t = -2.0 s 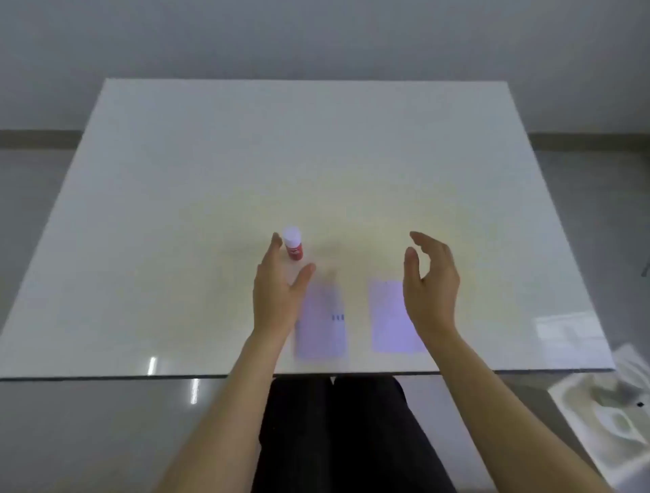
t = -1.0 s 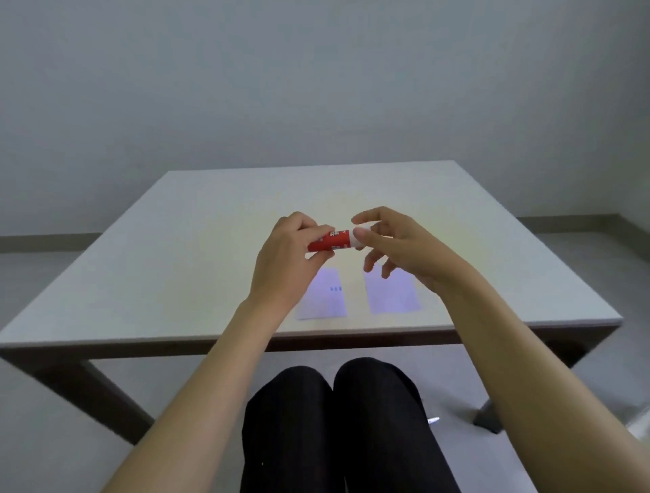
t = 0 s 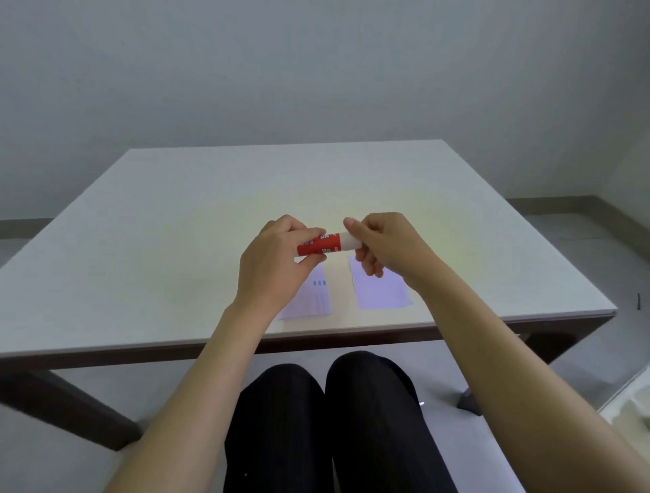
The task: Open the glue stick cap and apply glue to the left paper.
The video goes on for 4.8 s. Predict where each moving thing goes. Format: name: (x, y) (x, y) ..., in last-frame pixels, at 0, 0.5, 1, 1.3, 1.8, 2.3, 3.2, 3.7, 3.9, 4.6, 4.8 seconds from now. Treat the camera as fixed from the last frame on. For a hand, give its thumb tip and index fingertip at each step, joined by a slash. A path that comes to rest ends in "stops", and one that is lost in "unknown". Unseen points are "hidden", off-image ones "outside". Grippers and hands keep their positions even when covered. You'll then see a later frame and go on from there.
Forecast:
red glue stick: (319, 245) (286, 242) (297, 239) (309, 239) (321, 230) (320, 231) (323, 234) (371, 235) (353, 244) (308, 265) (308, 273)
white glue stick cap: (350, 241) (395, 221) (394, 229) stops
left hand: (323, 251)/(322, 225) (299, 246)/(298, 242) (305, 236)/(299, 225) (312, 233)/(311, 233) (326, 226)/(327, 223) (324, 227)/(328, 227) (327, 229)/(330, 225) (292, 269)/(285, 233) (292, 299)/(294, 254) (298, 313)/(298, 255) (298, 313)/(296, 256)
right hand: (345, 221)/(352, 244) (398, 221)/(395, 217) (378, 227)/(392, 196) (331, 245)/(330, 227) (347, 229)/(339, 241) (342, 232)/(339, 231) (352, 226)/(338, 266) (379, 226)/(379, 232) (343, 238)/(344, 237) (301, 271)/(299, 266) (299, 281)/(297, 277)

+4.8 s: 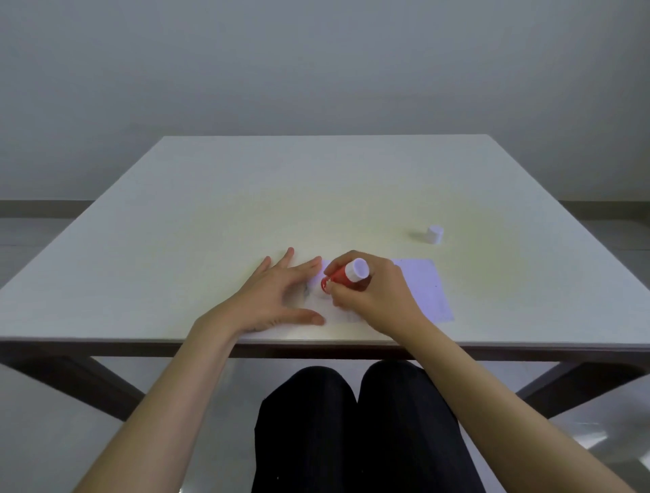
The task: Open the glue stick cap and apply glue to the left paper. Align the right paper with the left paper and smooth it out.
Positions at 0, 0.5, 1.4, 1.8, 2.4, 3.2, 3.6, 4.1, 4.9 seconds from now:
red glue stick: (340, 278) (333, 289) (357, 274) (366, 277) (367, 276) (364, 259) (390, 256) (356, 255) (278, 217)
printed paper slip: (327, 303) (327, 303) (327, 303) (327, 303) (327, 303) (327, 303) (327, 303) (327, 303) (331, 287)
left hand: (326, 319)/(327, 257) (328, 320)/(324, 254) (323, 317)/(321, 251) (323, 317)/(323, 253) (322, 317)/(321, 253) (325, 317)/(317, 247) (317, 273)/(312, 229) (359, 252)/(358, 244) (283, 211)/(277, 212)
right hand: (330, 286)/(328, 281) (324, 300)/(321, 294) (346, 282)/(344, 275) (355, 285)/(354, 280) (356, 285)/(355, 281) (354, 260)/(354, 258) (398, 253)/(394, 254) (367, 262)/(349, 264) (296, 350)/(315, 337)

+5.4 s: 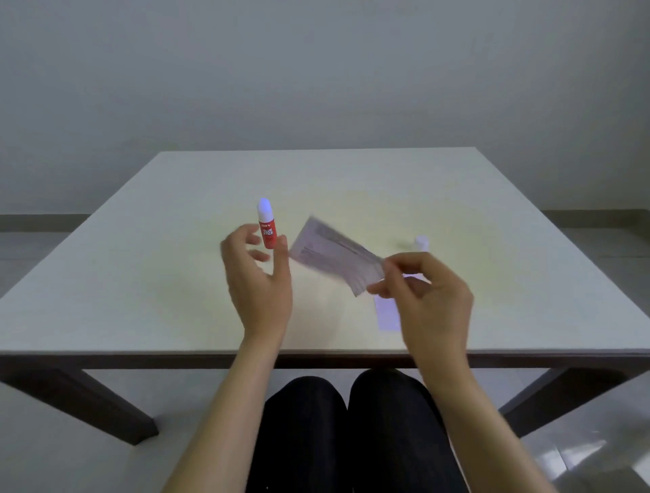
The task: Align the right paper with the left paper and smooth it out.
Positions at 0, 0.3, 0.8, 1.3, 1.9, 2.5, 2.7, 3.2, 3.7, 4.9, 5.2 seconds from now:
printed paper slip: (336, 255) (394, 250) (412, 267) (422, 278) (419, 289) (418, 293) (415, 295) (413, 298) (364, 292) stops
left hand: (279, 236)/(263, 227) (361, 264)/(367, 268) (382, 280)/(385, 286) (391, 292)/(389, 296) (390, 302)/(386, 307) (385, 305)/(381, 307) (385, 306)/(370, 290) (383, 301)/(377, 275) (360, 296)/(353, 270) (354, 313)/(345, 261) (354, 316)/(345, 261)
right hand: (388, 266)/(383, 270) (426, 279)/(423, 280) (457, 292)/(455, 319) (448, 287)/(444, 305) (436, 304)/(439, 314) (441, 309)/(439, 318) (434, 308)/(441, 317) (429, 327)/(431, 337) (393, 315)/(383, 294) (352, 285)/(354, 253) (358, 293)/(348, 260)

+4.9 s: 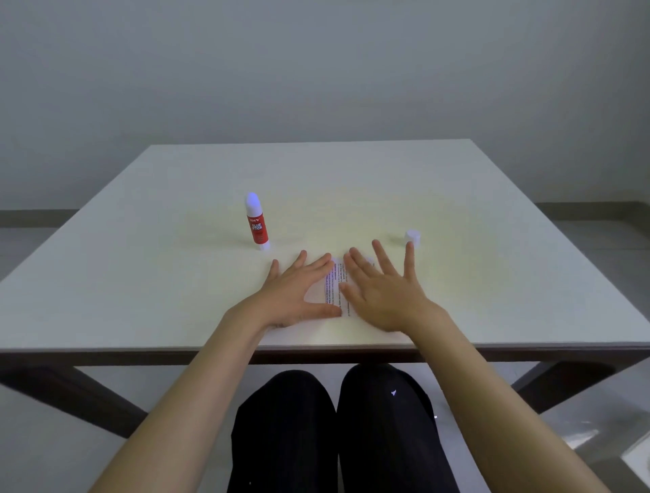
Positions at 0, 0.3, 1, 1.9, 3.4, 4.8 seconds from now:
left hand: (343, 309)/(335, 256) (343, 312)/(335, 256) (343, 311)/(334, 257) (343, 311)/(334, 256) (340, 308)/(333, 255) (259, 214)/(270, 232)
right hand: (341, 280)/(344, 247) (347, 288)/(338, 255) (345, 318)/(341, 273) (337, 307)/(335, 268) (354, 307)/(367, 260) (319, 270)/(333, 228)

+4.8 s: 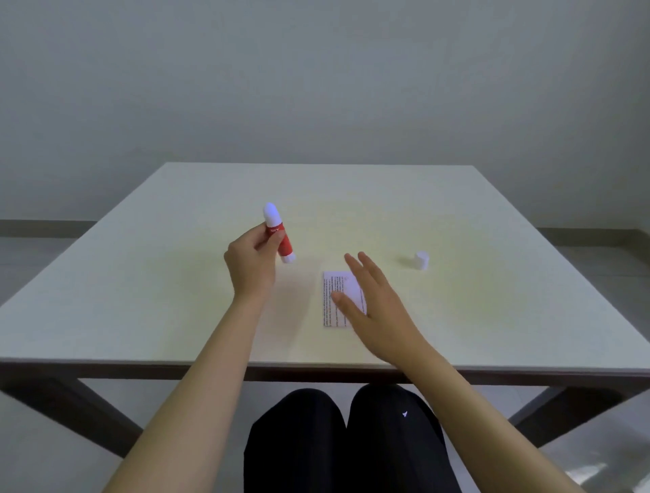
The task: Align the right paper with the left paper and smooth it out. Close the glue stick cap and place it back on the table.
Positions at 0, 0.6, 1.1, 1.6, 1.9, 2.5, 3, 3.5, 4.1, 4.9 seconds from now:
red glue stick: (279, 235) (340, 222) (339, 223) (339, 228) (344, 231) (307, 241) (325, 257) (323, 269) (320, 272) (295, 235)
white glue stick cap: (420, 260) (420, 260) (420, 260) (420, 260) (412, 257) (392, 249) (370, 240) (351, 253) (324, 231) (295, 209)
left hand: (276, 233)/(286, 250) (333, 216)/(342, 209) (332, 216)/(339, 210) (334, 221)/(339, 217) (341, 217)/(333, 222) (314, 247)/(309, 228) (334, 265)/(336, 242) (333, 272)/(340, 253) (329, 273)/(338, 260) (294, 231)/(294, 221)
right hand: (334, 289)/(348, 249) (346, 256)/(362, 254) (347, 250)/(349, 255) (348, 249)/(347, 259) (372, 246)/(379, 252) (414, 267)/(409, 253) (372, 238)/(368, 227) (356, 252)/(350, 238) (334, 246)/(365, 279) (349, 275)/(356, 303)

